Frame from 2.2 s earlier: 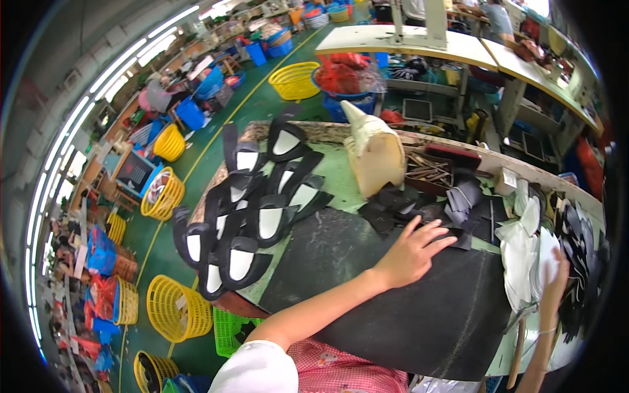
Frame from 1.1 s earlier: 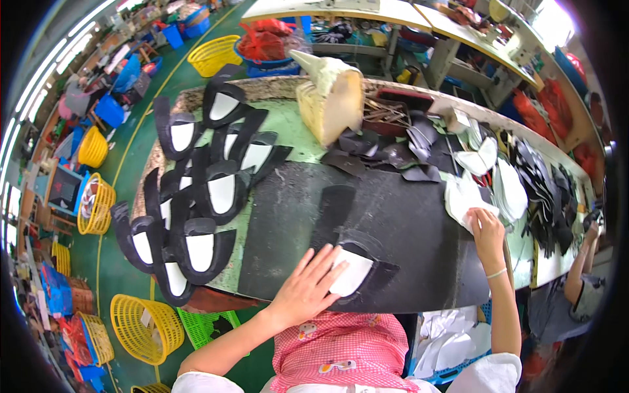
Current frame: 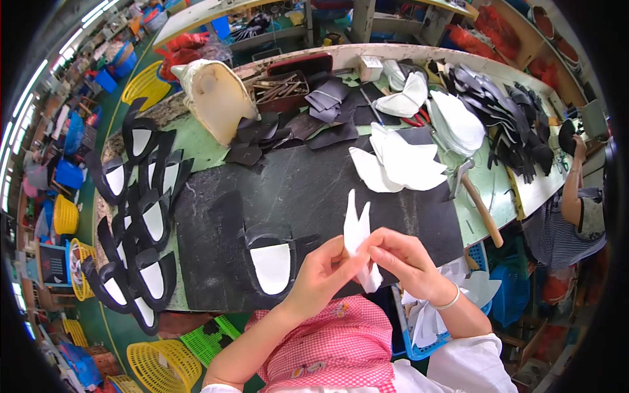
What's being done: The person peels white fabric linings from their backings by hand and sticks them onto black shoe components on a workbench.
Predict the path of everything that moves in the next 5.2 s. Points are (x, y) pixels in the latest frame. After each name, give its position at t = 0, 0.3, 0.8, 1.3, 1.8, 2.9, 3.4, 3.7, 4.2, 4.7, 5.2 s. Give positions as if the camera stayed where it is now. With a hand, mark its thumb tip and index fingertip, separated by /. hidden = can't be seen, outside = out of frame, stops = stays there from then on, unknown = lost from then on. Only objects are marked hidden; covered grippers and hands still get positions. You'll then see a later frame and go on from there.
white fabric lining: (358, 239) (340, 253) (379, 230) (358, 244) (335, 257) (315, 231) (306, 262) (313, 265) (310, 254) (287, 256) (305, 256)
left hand: (363, 256)/(363, 253) (356, 293)/(346, 279) (366, 268)/(339, 261) (354, 265)/(344, 246) (322, 277)/(332, 240) (295, 259)/(313, 263) (297, 273)/(314, 285) (302, 279)/(315, 292) (305, 272)/(311, 282) (268, 278)/(287, 267) (258, 282)/(268, 291)
right hand: (373, 251)/(359, 255) (349, 265)/(344, 270) (394, 226)/(388, 233) (375, 234)/(371, 241) (353, 255)/(354, 258) (333, 244)/(341, 220) (308, 267)/(311, 270) (317, 267)/(320, 270) (321, 278)/(322, 270) (401, 195)/(404, 187) (310, 267)/(320, 256)

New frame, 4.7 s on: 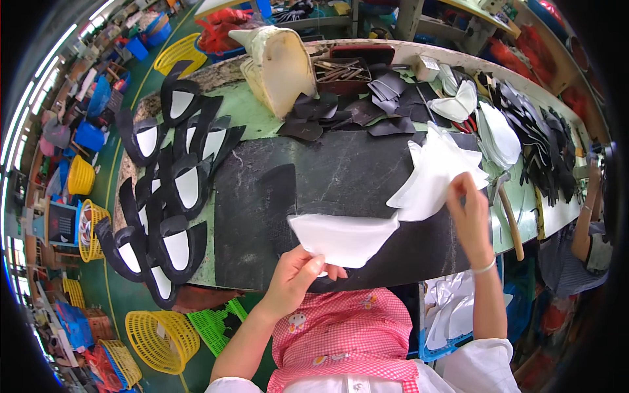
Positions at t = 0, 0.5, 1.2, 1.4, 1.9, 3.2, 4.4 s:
black shoe upper with white patch: (177, 250) (177, 250) (177, 250) (177, 250) (177, 250) (310, 240) (311, 235)
white fabric lining: (342, 239) (365, 240) (324, 270) (326, 269) (321, 265) hidden hidden
white fabric lining: hidden hidden hidden hidden hidden (445, 186) (362, 283)
left hand: (320, 259)/(339, 250) (311, 262)/(316, 273) (302, 268)/(292, 269) (305, 266)/(292, 266) (327, 315)/(332, 282) (345, 308)/(348, 274) (354, 287)/(357, 286)
right hand: (448, 195)/(453, 188) (373, 251)/(384, 241) (340, 273)/(356, 288) (340, 271)/(361, 289) (354, 300)/(344, 266) (449, 200)/(453, 186) (402, 255)/(400, 260)

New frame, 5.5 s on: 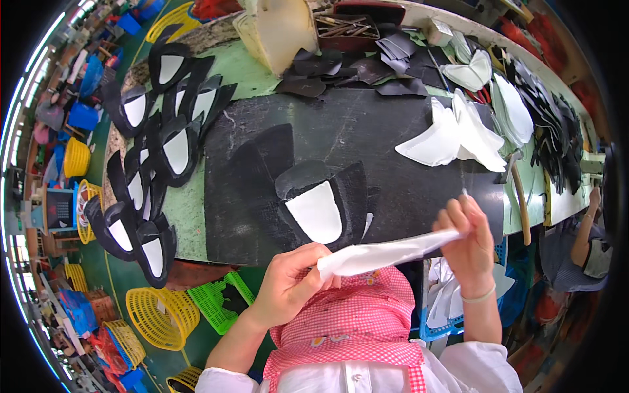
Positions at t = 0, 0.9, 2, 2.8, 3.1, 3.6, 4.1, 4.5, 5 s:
black shoe upper with white patch: (177, 151) (177, 151) (177, 151) (177, 151) (177, 151) (177, 151) (211, 126) (331, 215) (325, 230)
white fabric lining: (385, 254) (356, 276) (325, 227) (335, 230) (339, 232) (342, 231) (342, 231) hidden hidden
white fabric lining: hidden hidden hidden hidden hidden (430, 149) (430, 151) (451, 132) (394, 211)
left hand: (325, 265)/(335, 266) (307, 263)/(336, 265) (289, 227)/(276, 231) (294, 229)/(281, 223) (308, 243)/(299, 232) (232, 197)/(232, 159) (202, 195)/(211, 140) (355, 262)/(357, 239) (403, 230)/(396, 236)
right hand: (473, 202)/(471, 219) (378, 288)/(377, 270) (355, 209)/(357, 199) (362, 214)/(367, 207) (359, 223)/(372, 211) (443, 175)/(436, 149) (439, 173)/(443, 162) (458, 146)/(462, 140) (410, 226)/(403, 221)

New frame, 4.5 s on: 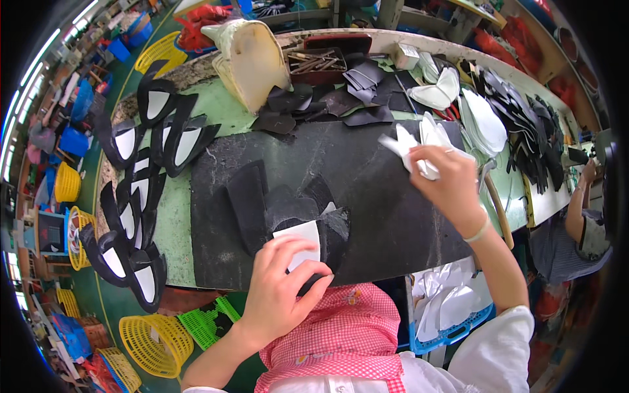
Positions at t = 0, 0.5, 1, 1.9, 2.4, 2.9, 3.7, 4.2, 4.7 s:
black shoe upper with white patch: (298, 242) (291, 255) stops
stack of white fabric linings: (434, 140) (434, 140) (434, 140) (430, 153) (450, 143) stops
white fabric lining: (408, 153) (349, 234) (346, 241) (283, 223) (305, 235) (277, 244) (292, 261) (284, 252) (237, 246)
left hand: (325, 283)/(324, 262) (361, 250)/(359, 256) (351, 256)/(360, 260) (253, 229)/(273, 237) (246, 247)/(258, 266) (286, 264)/(301, 265) (302, 271)/(309, 267) (290, 260)/(296, 248) (207, 256)/(218, 263)
right hand: (417, 166)/(420, 160) (367, 246)/(361, 242) (357, 251)/(356, 254) (430, 172)/(436, 166) (319, 241)/(335, 232) (307, 268)/(293, 251) (317, 271)/(326, 264) (302, 266)/(309, 250) (396, 328)/(390, 305)

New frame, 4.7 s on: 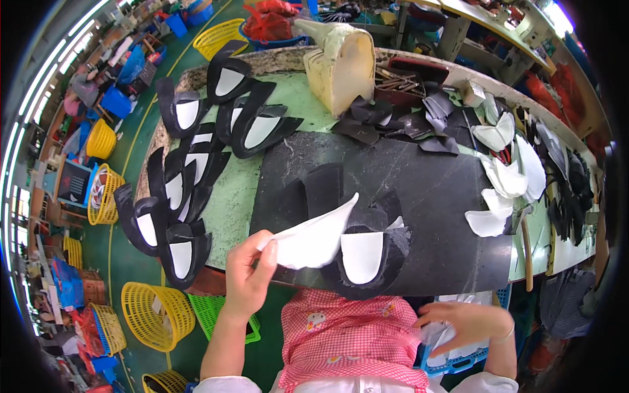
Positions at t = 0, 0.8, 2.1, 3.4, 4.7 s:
white fabric lining: (311, 241) (348, 284) (351, 279) (359, 271) hidden
left hand: (276, 245)/(283, 254) (335, 286)/(336, 270) (334, 283)/(329, 267) (347, 309)/(369, 290) (386, 294)/(391, 279)
right hand: (428, 342)/(425, 320) (391, 288)/(388, 285) (367, 280)/(375, 273) (378, 300)/(383, 277) (447, 241)/(460, 232)

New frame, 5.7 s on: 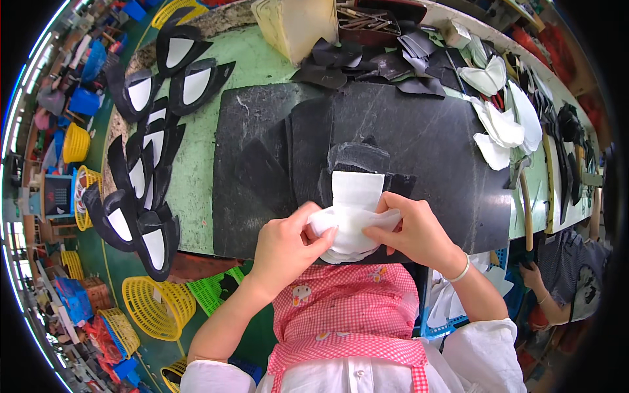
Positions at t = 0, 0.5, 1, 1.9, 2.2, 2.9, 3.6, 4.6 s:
black shoe upper with white patch: (196, 85) (196, 85) (196, 85) (196, 85) (196, 85) (196, 85) (187, 66) (316, 202)
white fabric lining: (352, 229) (348, 222) (337, 215) (359, 209) (364, 221) (351, 235) (348, 233) hidden
white fabric lining: hidden hidden hidden hidden hidden hidden (498, 161) (393, 209)
left hand: (332, 230)/(324, 220) (363, 285)/(366, 246) (346, 272)/(366, 247) (356, 275)/(371, 246) (358, 271)/(373, 241) (336, 262)/(339, 216) (176, 102)/(179, 81) (388, 220)/(397, 224)
right hand: (369, 232)/(380, 221) (369, 236)/(381, 222) (326, 211)/(330, 202) (321, 210)/(326, 206) (317, 197)/(320, 184) (424, 221)/(422, 196) (509, 159)/(509, 162) (397, 226)/(399, 221)

